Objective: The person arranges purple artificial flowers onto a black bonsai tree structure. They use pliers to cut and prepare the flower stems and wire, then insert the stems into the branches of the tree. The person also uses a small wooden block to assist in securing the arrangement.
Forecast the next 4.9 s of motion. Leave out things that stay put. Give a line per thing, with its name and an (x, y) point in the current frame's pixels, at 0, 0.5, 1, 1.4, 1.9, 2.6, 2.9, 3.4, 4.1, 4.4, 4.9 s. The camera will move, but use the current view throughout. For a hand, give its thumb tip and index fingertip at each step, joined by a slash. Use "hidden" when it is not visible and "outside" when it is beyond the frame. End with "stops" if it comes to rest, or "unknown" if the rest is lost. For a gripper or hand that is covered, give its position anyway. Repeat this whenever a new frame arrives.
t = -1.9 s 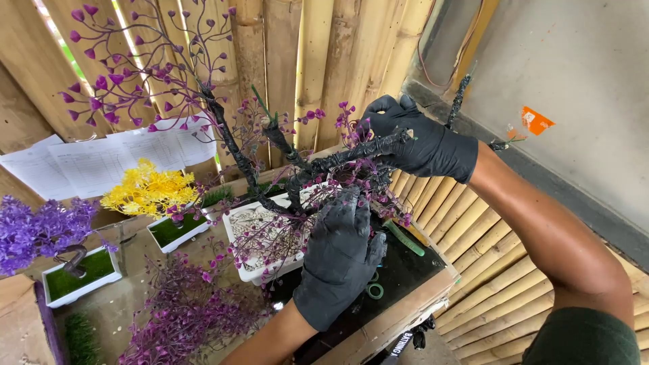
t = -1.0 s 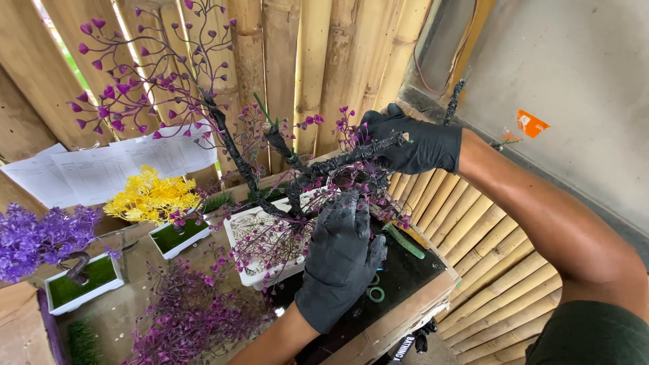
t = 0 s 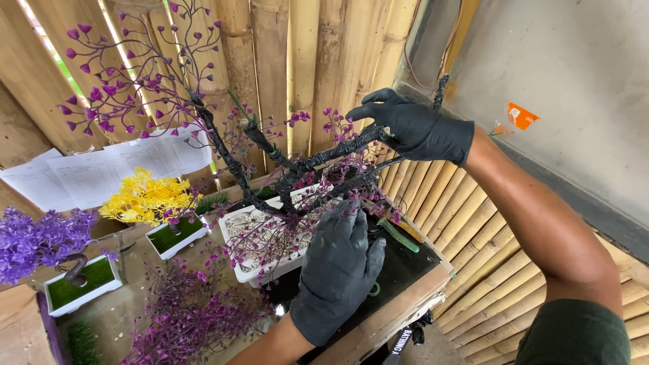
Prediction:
purple flower sprig: hidden hidden hidden hidden (251, 315) outside (259, 355) (289, 327) (386, 299) (391, 300) (399, 319)
left hand: (382, 240)/(361, 213) (352, 286)/(339, 264) outside/(184, 339) outside/(166, 354) (201, 362)/(201, 342) outside/(251, 364) outside outside/(295, 362) (350, 334)/(354, 325) (355, 328)/(358, 320) (348, 327)/(349, 316)
right hand: (385, 131)/(352, 118) (442, 184)/(432, 175) (278, 355)/(264, 342) (257, 340)/(251, 336) (268, 321)/(270, 310) outside outside outside/(313, 350) (367, 318)/(369, 304) (370, 312)/(375, 299) (387, 320)/(380, 311)

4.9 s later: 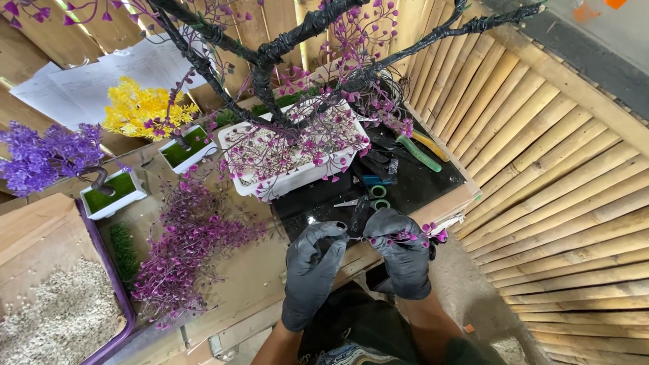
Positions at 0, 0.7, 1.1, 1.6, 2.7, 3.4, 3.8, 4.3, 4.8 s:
purple flower sprig: (406, 237) (393, 241) (386, 236) (362, 232) (330, 204) stops
purple flower sprig: hidden hidden hidden hidden hidden (212, 236) (250, 243) (323, 242) (401, 201)
left hand: (340, 242)/(341, 232) (341, 238)/(343, 232) (334, 238)/(333, 231) (309, 247)/(311, 246) (238, 247)/(217, 239) (197, 241)/(192, 234) (242, 257)/(235, 244) (313, 254)/(311, 243) (344, 237)/(345, 226)
right hand: (388, 237)/(381, 228) (370, 240)/(368, 233) (361, 239)/(358, 230) (343, 248)/(339, 223) (329, 261)/(323, 242) (318, 264)/(311, 250) (289, 269)/(284, 241) (315, 255)/(313, 239) (382, 218)/(372, 216)

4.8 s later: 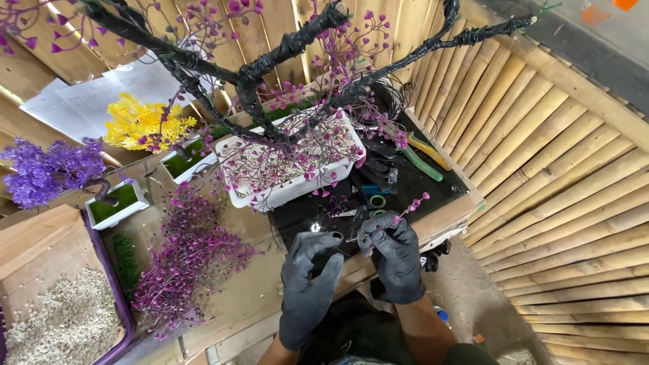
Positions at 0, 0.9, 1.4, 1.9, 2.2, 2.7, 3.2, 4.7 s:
purple flower sprig: (396, 216) (425, 232) (467, 59) (440, 119) (435, 86) (430, 85) (426, 85) (424, 79)
left hand: (336, 254)/(337, 242) (329, 241)/(332, 235) (330, 252)/(335, 251) (295, 243)/(303, 241) (317, 239)/(322, 235) (322, 239)/(328, 237) (321, 238)/(327, 237) (367, 147)/(352, 108)
right hand: (376, 233)/(366, 231) (394, 237)/(386, 222) (424, 67)/(421, 62) (407, 96)/(400, 93) (426, 81)/(400, 76) (416, 78)/(395, 75) (407, 79)/(392, 76) (396, 80)/(389, 70)

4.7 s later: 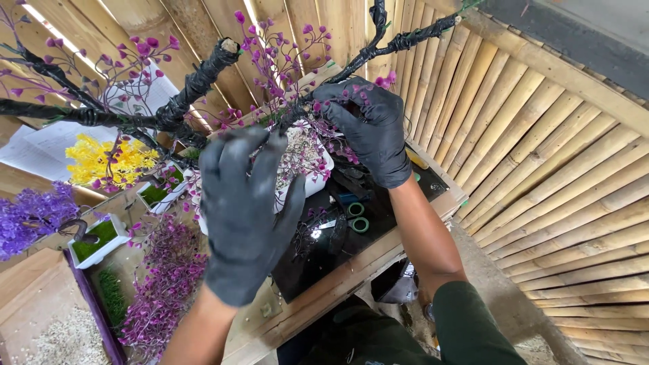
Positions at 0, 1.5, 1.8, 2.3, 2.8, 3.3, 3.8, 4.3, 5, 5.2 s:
purple flower sprig: (357, 95) (360, 105) (359, 107) (359, 103) (362, 107) (357, 121) (366, 104) (371, 101) (376, 87) (381, 93)
left hand: (304, 174)/(276, 139) (300, 122)/(288, 114) (301, 118)/(289, 114) (301, 117)/(286, 110) (301, 117)/(287, 111) (300, 114)/(287, 110) (296, 154)/(279, 119) (257, 214)/(230, 183) (245, 237)/(225, 210) (242, 240)/(221, 214)
right hand: (328, 100)/(320, 91) (322, 110)/(324, 98) (331, 109)/(326, 95) (349, 103)/(324, 90) (318, 104)/(317, 94) (322, 102)/(315, 101) (354, 109)/(362, 93) (340, 133)/(347, 120) (331, 101)/(335, 98) (335, 103)/(341, 97)

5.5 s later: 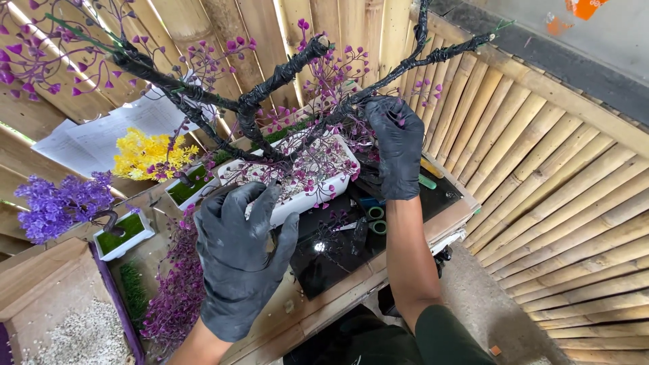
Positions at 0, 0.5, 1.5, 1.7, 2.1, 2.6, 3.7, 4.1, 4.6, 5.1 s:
purple flower sprig: hidden hidden hidden hidden hidden (239, 267) (294, 278) (367, 229) (502, 106) (449, 37)
left hand: (290, 216)/(275, 192) (228, 271)/(223, 245) (240, 289)/(233, 274) (234, 291)/(230, 279) (231, 294)/(227, 278) (232, 285)/(224, 259) (313, 269)/(310, 262) (338, 265)/(330, 241) (364, 189)/(355, 161) (377, 101)/(360, 63)
right hand: (370, 107)/(373, 100) (437, 149)/(438, 148) (270, 265)/(284, 262) (278, 259)/(294, 256) (280, 266)/(287, 255) (256, 261)/(258, 256) (318, 271)/(317, 267) (361, 246)/(356, 241) (433, 103)/(445, 103) (402, 74)/(410, 76)

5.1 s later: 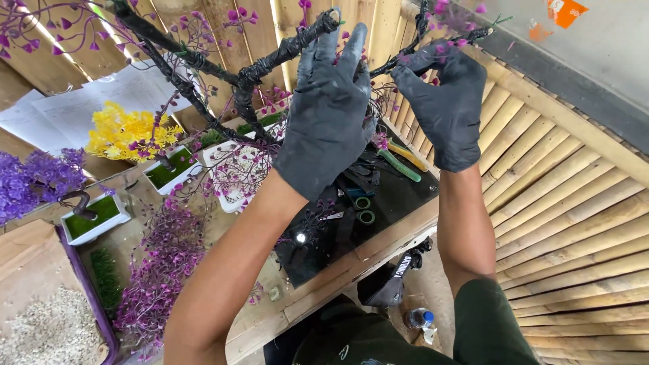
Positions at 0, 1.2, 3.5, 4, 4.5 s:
purple flower sprig: (446, 30) (418, 40) (421, 34) (428, 38) (428, 37)
left hand: (371, 90)/(357, 50) (367, 75)/(344, 39) (375, 74)/(358, 40) (318, 64)/(334, 41) (324, 64)/(321, 41)
right hand: (398, 64)/(406, 66) (387, 61)/(391, 65) (386, 59)/(385, 67) (385, 64)/(392, 60) (383, 62)/(391, 62)

